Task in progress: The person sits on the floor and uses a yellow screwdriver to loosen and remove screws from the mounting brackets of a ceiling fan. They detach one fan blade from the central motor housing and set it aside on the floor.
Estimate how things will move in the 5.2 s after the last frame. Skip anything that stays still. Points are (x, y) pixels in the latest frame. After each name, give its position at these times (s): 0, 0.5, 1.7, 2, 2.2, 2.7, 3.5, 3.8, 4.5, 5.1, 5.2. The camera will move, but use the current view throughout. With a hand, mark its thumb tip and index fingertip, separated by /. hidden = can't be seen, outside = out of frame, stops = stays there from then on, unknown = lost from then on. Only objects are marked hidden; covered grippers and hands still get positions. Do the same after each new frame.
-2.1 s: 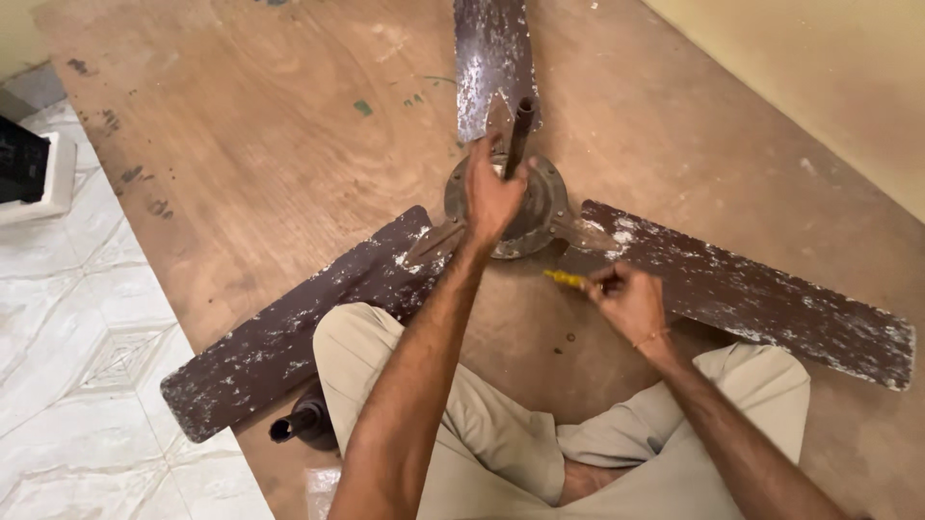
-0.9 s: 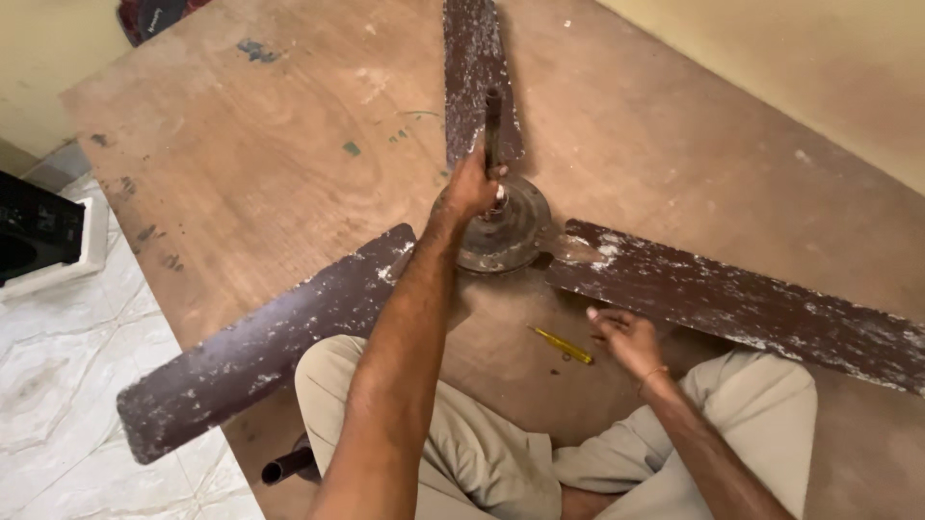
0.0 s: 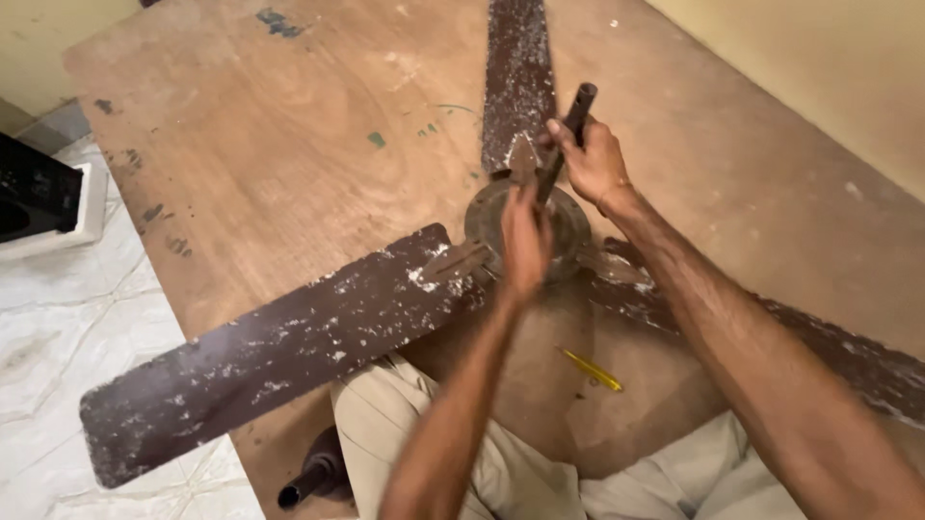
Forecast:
brown three-blade ceiling fan: (528, 231) (519, 238) (561, 152) (544, 144) (542, 147) (540, 160) (543, 164) (554, 175) (556, 192) (553, 214) (550, 218)
left hand: (548, 210)/(535, 186) (511, 283)/(503, 275) (556, 201)/(508, 189) (547, 200)/(487, 178) (546, 203)/(480, 181) (543, 214)/(478, 192) (554, 229)/(515, 218) (527, 232)/(490, 203) (557, 250)/(503, 240) (553, 263)/(497, 262) (551, 270)/(499, 268)
right hand: (552, 122)/(551, 132) (547, 140)/(545, 150) outside outside outside outside outside outside outside (584, 38)/(619, 84) (577, 62)/(608, 108)

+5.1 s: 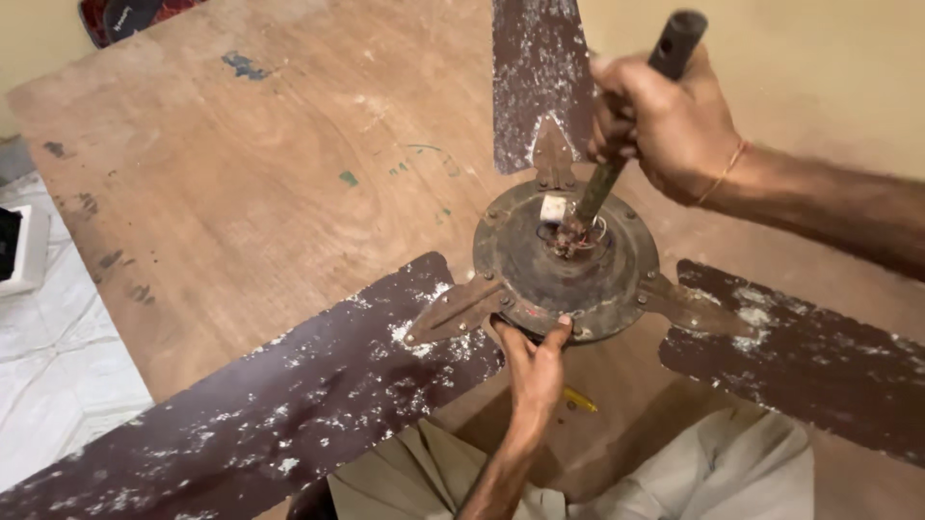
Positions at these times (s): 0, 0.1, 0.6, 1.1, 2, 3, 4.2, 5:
brown three-blade ceiling fan: (565, 260) (561, 265) (539, 269) (509, 267) (509, 275) (532, 269) (532, 269) (530, 280)
yellow screwdriver: (578, 399) (578, 399) (578, 399) (578, 399) (578, 399) (578, 399) (616, 325) (628, 294)
left hand: (563, 316)/(498, 316) (559, 324)/(499, 323) (539, 323)/(497, 316) (510, 325)/(469, 326) (508, 326)/(470, 325) (446, 336)/(448, 329) (555, 304)/(551, 298) (547, 269)/(534, 251)
right hand: (605, 67)/(645, 114) (596, 94)/(631, 141) (552, 156)/(576, 191) (522, 175)/(536, 204) (500, 180)/(520, 205) (582, 289)/(587, 271) (606, 344)/(609, 337) (625, 296)/(625, 300)

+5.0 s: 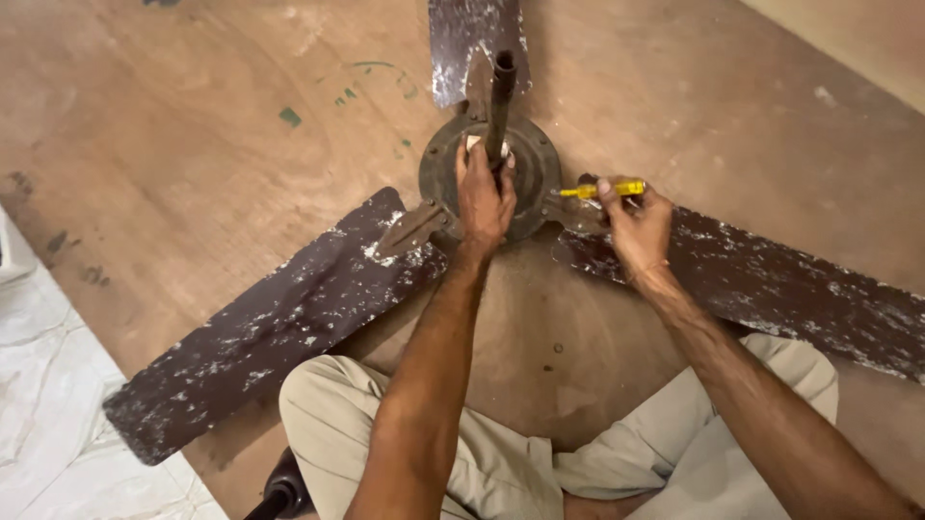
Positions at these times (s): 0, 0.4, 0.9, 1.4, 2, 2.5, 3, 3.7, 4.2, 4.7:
yellow screwdriver: (601, 189) (587, 190) (575, 198) (566, 197) (556, 200) stops
left hand: (510, 159)/(492, 137) (518, 171)/(480, 132) (518, 175)/(475, 138) (519, 177)/(478, 137) (515, 176)/(477, 139) stops
right hand: (602, 184)/(602, 185) (580, 188)/(585, 185) (562, 192)/(574, 189) (552, 197)/(566, 190) (558, 208)/(553, 181) (558, 194)/(547, 174) (559, 194)/(551, 177) (561, 189)/(557, 169) stops

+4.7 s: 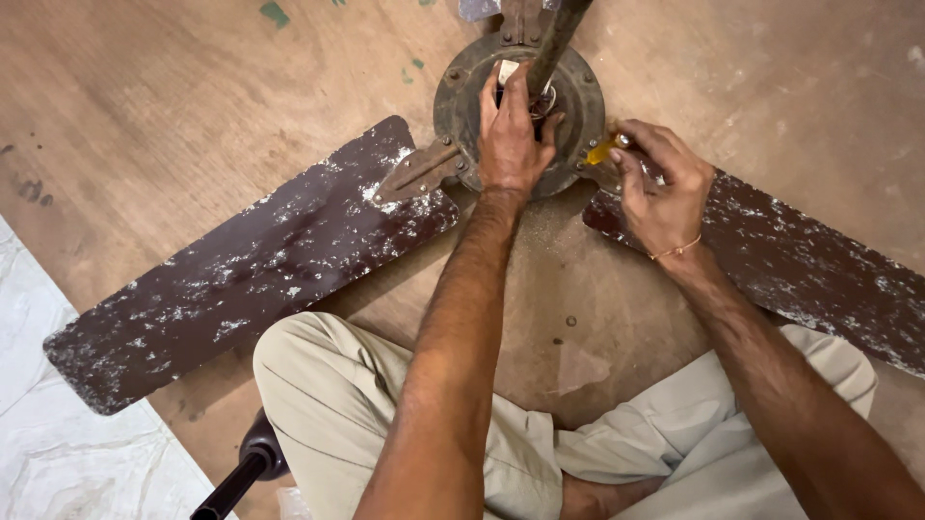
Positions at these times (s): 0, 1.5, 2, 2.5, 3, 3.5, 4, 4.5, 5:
yellow screwdriver: (603, 150) (649, 116) (640, 118) (638, 125) (655, 127) (649, 130) (625, 127) stops
right hand: (617, 145)/(620, 120) (678, 105)/(682, 78) (673, 106)/(675, 78) (641, 111)/(655, 104) (655, 112)/(648, 121) (647, 117)/(642, 123) (616, 124)/(613, 125) (619, 125)/(611, 130) (621, 131)/(650, 84)

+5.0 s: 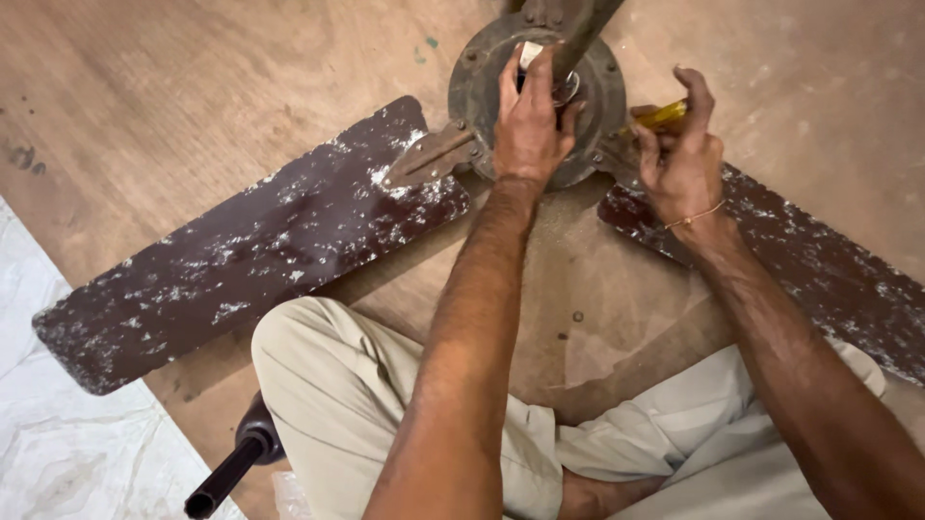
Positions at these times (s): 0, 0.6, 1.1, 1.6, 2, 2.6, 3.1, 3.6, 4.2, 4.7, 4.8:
right hand: (648, 120)/(684, 71) (662, 106)/(661, 91) (643, 119)/(649, 96) (637, 121)/(638, 99) (642, 120)/(644, 92) (647, 111)/(653, 92) (632, 108)/(642, 86) (640, 105)/(645, 84) (666, 90)/(660, 70) (671, 95)/(654, 72) (675, 99)/(654, 75)

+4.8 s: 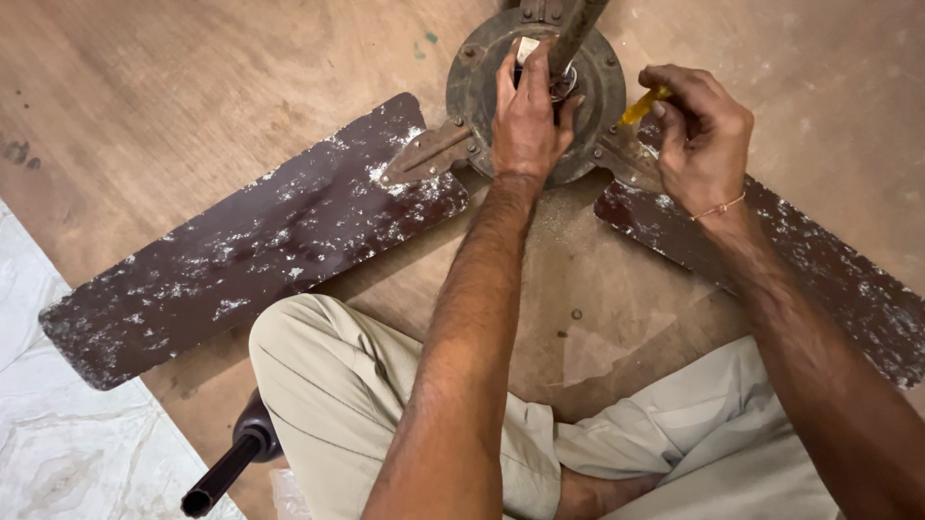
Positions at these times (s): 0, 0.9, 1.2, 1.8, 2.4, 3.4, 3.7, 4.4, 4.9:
yellow screwdriver: (642, 105) (613, 218) (577, 227) (570, 232) stops
left hand: (576, 95)/(549, 37) (585, 89)/(542, 35) (585, 88)/(541, 36) (583, 88)/(532, 30) (622, 188)/(629, 195) (623, 190)/(624, 189) (632, 190)/(620, 181) (626, 192)/(621, 191) (627, 191)/(624, 193)
right hand: (672, 99)/(651, 74) (628, 224)/(644, 205) (587, 260)/(595, 253) (599, 236)/(608, 221) (635, 130)/(632, 115) (636, 128)/(630, 103) (646, 132)/(637, 116) (636, 135)/(619, 117) (638, 143)/(630, 126)

